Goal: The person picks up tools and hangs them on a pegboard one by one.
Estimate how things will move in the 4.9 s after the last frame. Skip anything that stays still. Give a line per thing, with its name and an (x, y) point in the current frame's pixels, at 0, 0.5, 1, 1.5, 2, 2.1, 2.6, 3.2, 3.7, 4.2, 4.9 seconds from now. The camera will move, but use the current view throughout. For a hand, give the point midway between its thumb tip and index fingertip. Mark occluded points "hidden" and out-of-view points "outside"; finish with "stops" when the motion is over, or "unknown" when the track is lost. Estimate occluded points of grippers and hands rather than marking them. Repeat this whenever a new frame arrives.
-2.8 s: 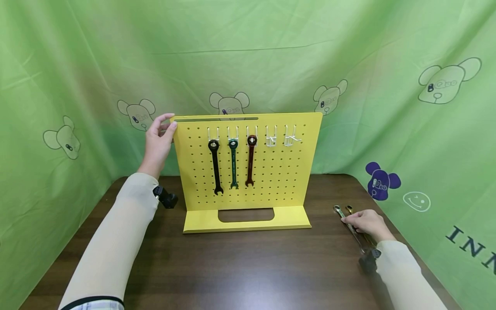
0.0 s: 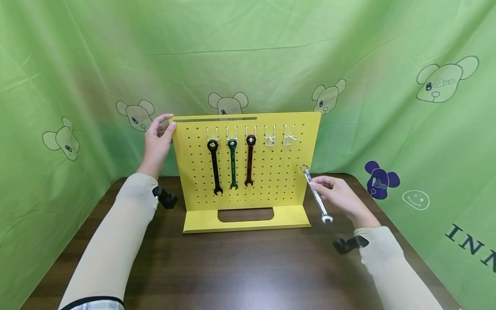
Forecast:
silver combination wrench: (316, 195) (294, 177) (284, 169) (279, 168) (272, 163) (271, 163) (269, 162) stops
right hand: (323, 184) (303, 168) (293, 159) (289, 159) (284, 157) (284, 157) (285, 157) (291, 163) (307, 170) (329, 186) (365, 207)

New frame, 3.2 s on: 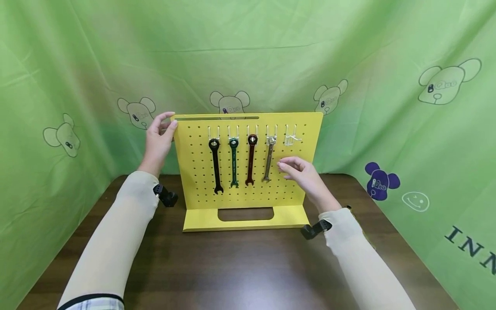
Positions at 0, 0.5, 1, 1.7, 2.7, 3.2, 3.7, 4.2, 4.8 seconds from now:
gold combination wrench: (361, 228) (361, 228) (361, 228) (361, 228) (360, 227) (360, 226) (361, 227) (362, 225) (352, 215)
right hand: (292, 163) (308, 170) (329, 186) (365, 208) (368, 219) (368, 219) (369, 219) (368, 220) (359, 209)

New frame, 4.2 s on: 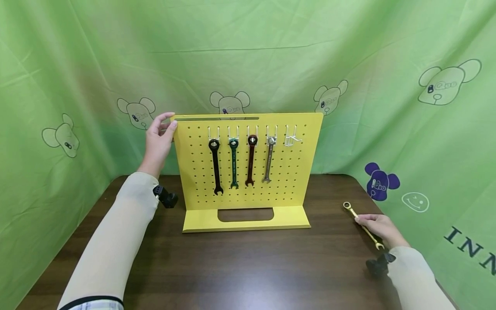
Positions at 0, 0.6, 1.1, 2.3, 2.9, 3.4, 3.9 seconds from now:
gold combination wrench: (363, 226) (352, 216) (337, 194) (309, 166) (298, 164) (294, 162) (290, 160)
right hand: (368, 220) (359, 209) (344, 188) (317, 160) (309, 160) (307, 158) (314, 161)

